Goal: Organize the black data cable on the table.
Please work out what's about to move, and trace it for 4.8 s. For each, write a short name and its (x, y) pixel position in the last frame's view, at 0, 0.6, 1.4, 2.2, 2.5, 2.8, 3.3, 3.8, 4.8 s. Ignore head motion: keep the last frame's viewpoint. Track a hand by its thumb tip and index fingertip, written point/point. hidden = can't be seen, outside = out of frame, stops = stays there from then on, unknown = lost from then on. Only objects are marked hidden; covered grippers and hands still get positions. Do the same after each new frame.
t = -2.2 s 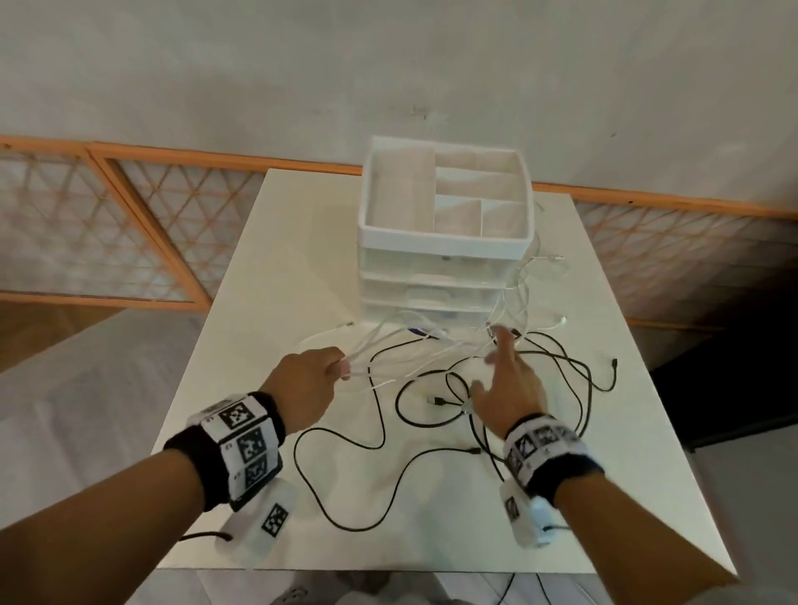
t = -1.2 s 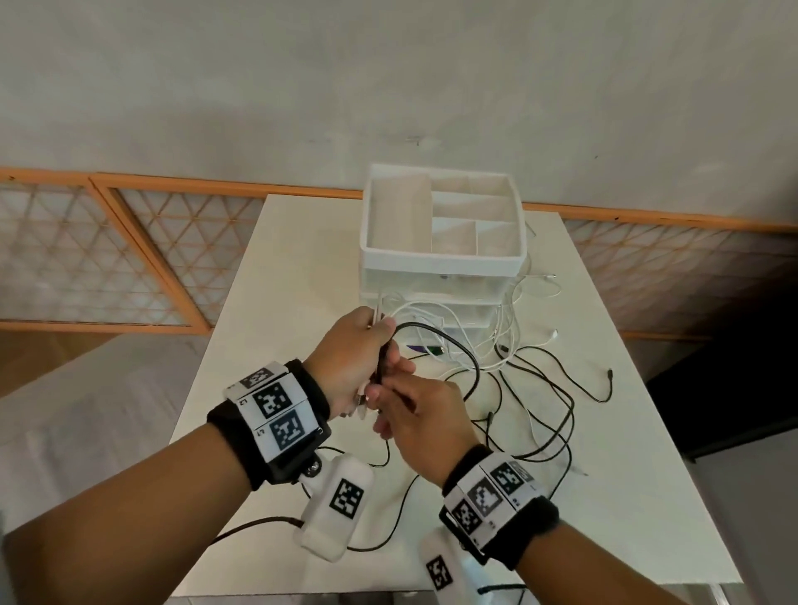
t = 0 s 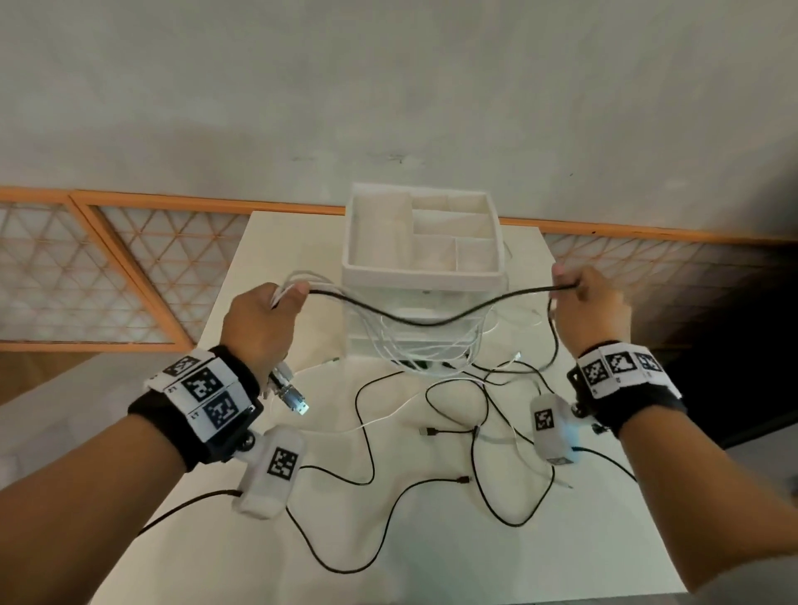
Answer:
bundle of white and black data cables: (411, 355) (413, 365) (432, 368) (415, 380) (397, 369) (376, 321) (412, 359) (415, 366) (433, 362)
thick black data cable: (461, 314) (471, 274) (433, 383) (424, 383) (388, 380) (404, 381) (436, 381) (416, 386) hidden
thin black data cable: (312, 549) (312, 549) (312, 549) (295, 539) (379, 311) (325, 354) (427, 324) (486, 232) (442, 372)
left hand: (301, 277)/(286, 316) (325, 304)/(304, 335) (376, 347)/(380, 384) (340, 372)/(310, 397) (320, 348)/(319, 367) (372, 318)/(376, 338) (362, 341)/(345, 357) (343, 332)/(328, 355) (376, 382)/(384, 407)
right hand: (561, 263)/(558, 277) (533, 176)/(539, 181) (490, 380)/(487, 379) (372, 441)/(378, 450) (460, 297)/(439, 286) (417, 315)/(398, 313) (493, 286)/(494, 298) (568, 225)/(551, 233) (469, 339)/(467, 318)

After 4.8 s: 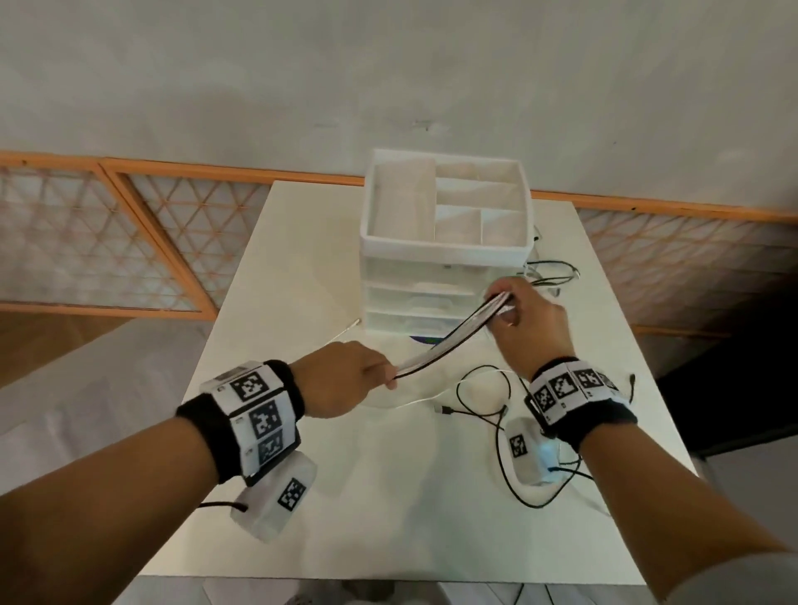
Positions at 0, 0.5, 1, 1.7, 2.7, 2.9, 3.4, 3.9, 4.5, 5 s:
bundle of white and black data cables: (451, 339) (461, 354) (455, 354) (446, 333) (412, 334) (435, 350) (420, 344) (447, 329) (451, 345) (438, 350)
black USB data cable: (484, 399) (484, 399) (479, 386) (392, 393) (421, 395) (484, 320) hidden hidden hidden hidden
black data cable: (536, 505) (536, 505) (536, 505) (536, 505) (536, 505) (536, 505) (536, 505) (536, 505) (536, 505) (537, 427)
left hand: (391, 357)/(398, 383) (371, 345)/(379, 373) (367, 347)/(370, 368) (361, 330)/(368, 347) (383, 341)/(370, 362) (387, 349)/(347, 361) (419, 332)/(401, 360) (352, 360)/(353, 379) (363, 351)/(348, 362) (363, 351)/(359, 367)
right hand: (491, 316)/(489, 294) (473, 433)/(455, 400) (469, 429)/(468, 419) (416, 383)/(406, 386) (380, 372)/(408, 374) (532, 272)/(542, 279) (397, 371)/(406, 325) (504, 327)/(518, 287) (483, 438)/(498, 434) (456, 426)/(455, 426)

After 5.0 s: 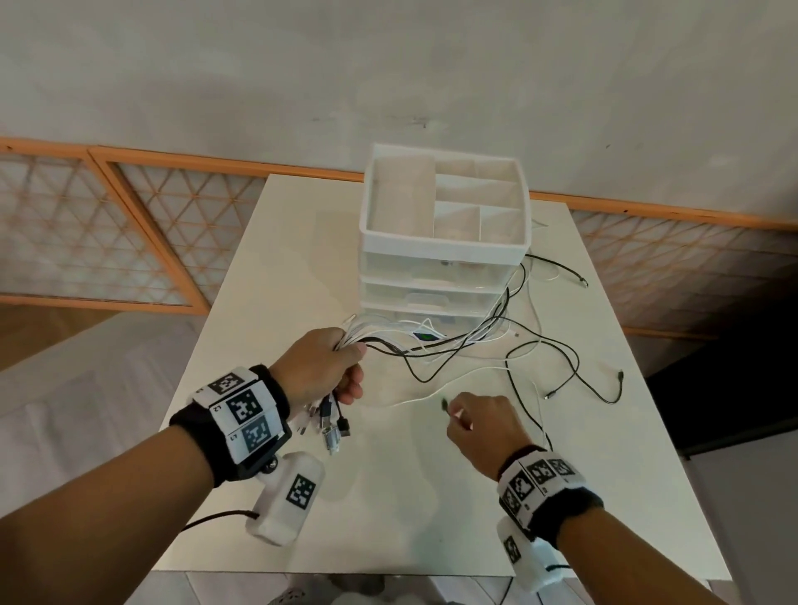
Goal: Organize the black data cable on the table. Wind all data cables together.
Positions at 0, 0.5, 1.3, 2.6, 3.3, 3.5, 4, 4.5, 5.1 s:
bundle of white and black data cables: (436, 346) (461, 334) (432, 333) (411, 346) (415, 341) (414, 344) (391, 336) (435, 337) (444, 329)
black data cable: (534, 422) (364, 377) (472, 306) hidden hidden hidden hidden hidden hidden
thin white data cable: (455, 380) (455, 380) (455, 380) (455, 380) (455, 380) (412, 417) (390, 304) (503, 254) hidden
left hand: (362, 345)/(358, 361) (388, 339)/(376, 368) (330, 299)/(307, 326) (343, 356)/(326, 388) (335, 340)/(315, 360) (331, 351)/(319, 372) (350, 324)/(338, 347) (340, 321)/(330, 344) (360, 301)/(373, 324)
right hand: (452, 421)/(451, 421) (364, 396)/(398, 372) (571, 261)/(557, 280) (452, 331)/(453, 327) (371, 405)/(368, 390) (368, 434)/(370, 425) (415, 304)/(410, 307) (557, 227)/(552, 238) (539, 316)/(524, 282)

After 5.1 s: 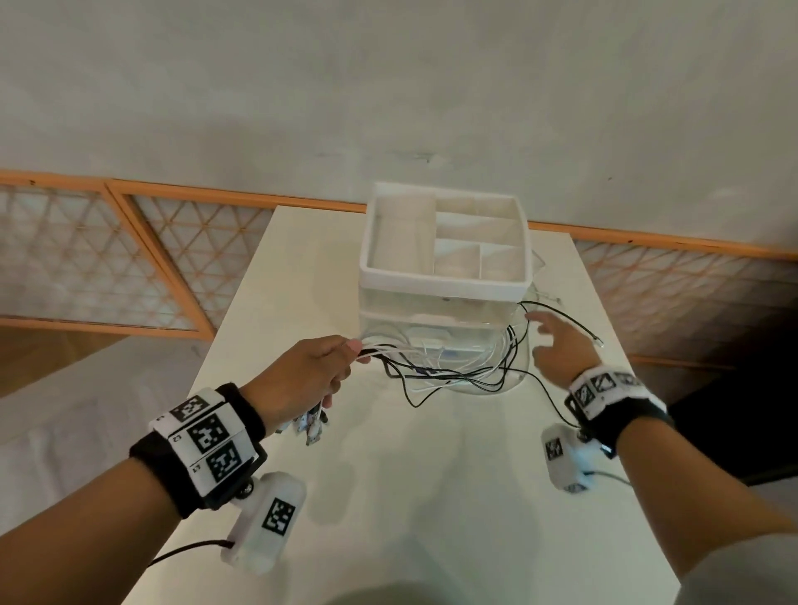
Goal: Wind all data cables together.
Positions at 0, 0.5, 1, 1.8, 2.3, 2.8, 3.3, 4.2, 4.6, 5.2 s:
bundle of white and black data cables: (443, 371) (430, 394) (465, 403) (387, 422) (368, 389) (384, 396) (386, 395) (389, 395) (404, 389) (400, 357)
left hand: (357, 341)/(370, 364) (381, 399)/(381, 413) (376, 430)/(362, 451) (362, 437)/(366, 432) (329, 314)/(372, 376) (372, 357)/(386, 405) (359, 358)/(366, 368) (363, 370)/(362, 376) (400, 348)/(392, 391) (320, 276)/(307, 330)
right hand: (541, 354)/(525, 318) (459, 396)/(459, 400) (378, 450)/(379, 417) (360, 438)/(346, 399) (359, 393)/(345, 349) (344, 427)/(380, 403) (363, 405)/(376, 391) (373, 410)/(381, 407) (373, 398)/(385, 384) (476, 423)/(478, 422)

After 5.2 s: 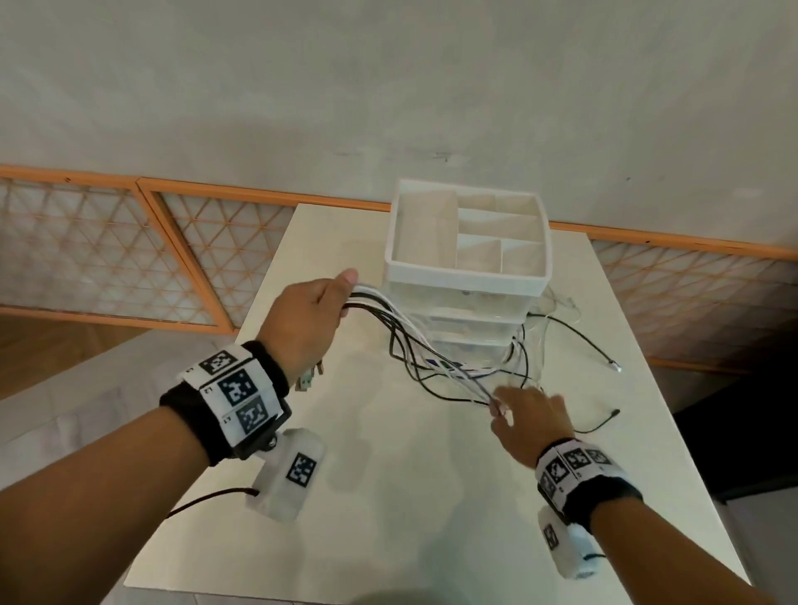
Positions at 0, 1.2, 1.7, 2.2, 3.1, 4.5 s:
bundle of white and black data cables: (424, 347) (422, 308) (457, 277) (473, 255) (429, 277) (423, 248)
left hand: (352, 266)/(340, 316) (356, 336)/(364, 393) (428, 243)/(421, 305) (391, 228)/(362, 274) (353, 199)/(342, 242) (301, 182)/(271, 234)
right hand: (495, 414)/(496, 413) (490, 299)/(472, 278) (465, 280)/(468, 257) (571, 276)/(592, 275) (546, 412)/(540, 386) (631, 260)/(629, 266)

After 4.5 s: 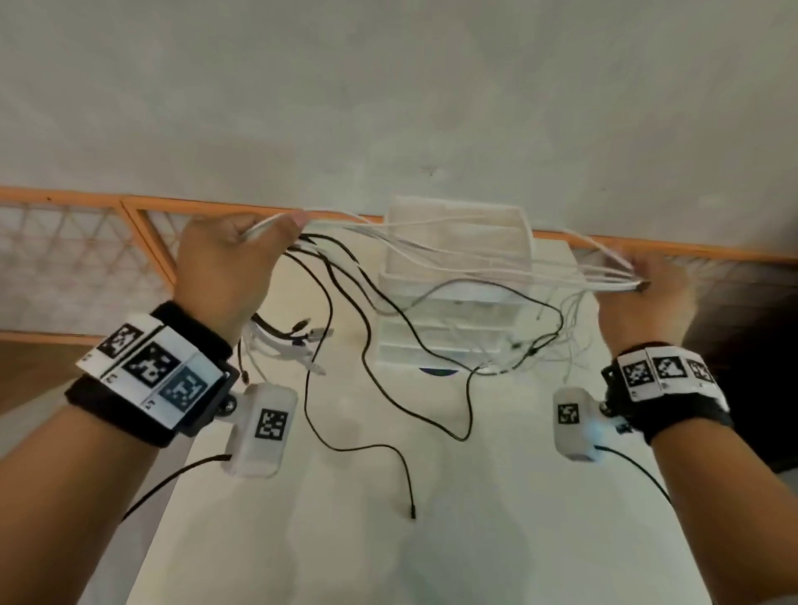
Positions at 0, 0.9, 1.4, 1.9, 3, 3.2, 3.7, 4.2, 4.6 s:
bundle of white and black data cables: (418, 262) (389, 300) (411, 307) (421, 286) (470, 340) (473, 325) (497, 228) (477, 375) (470, 399)
left hand: (305, 204)/(274, 254) (312, 212)/(319, 248) (395, 254)/(355, 302) (325, 220)/(302, 276) (404, 330)/(376, 379) (385, 350)/(357, 409) (372, 269)/(374, 315) (376, 332)/(380, 362) (441, 378)/(425, 400)
right hand: (610, 268)/(609, 273) (560, 400)/(553, 344) (402, 322)/(417, 314) (555, 338)/(546, 337) (554, 338)/(554, 351) (576, 302)/(565, 302) (608, 146)/(613, 149) (564, 381)/(555, 342) (449, 411)/(456, 401)

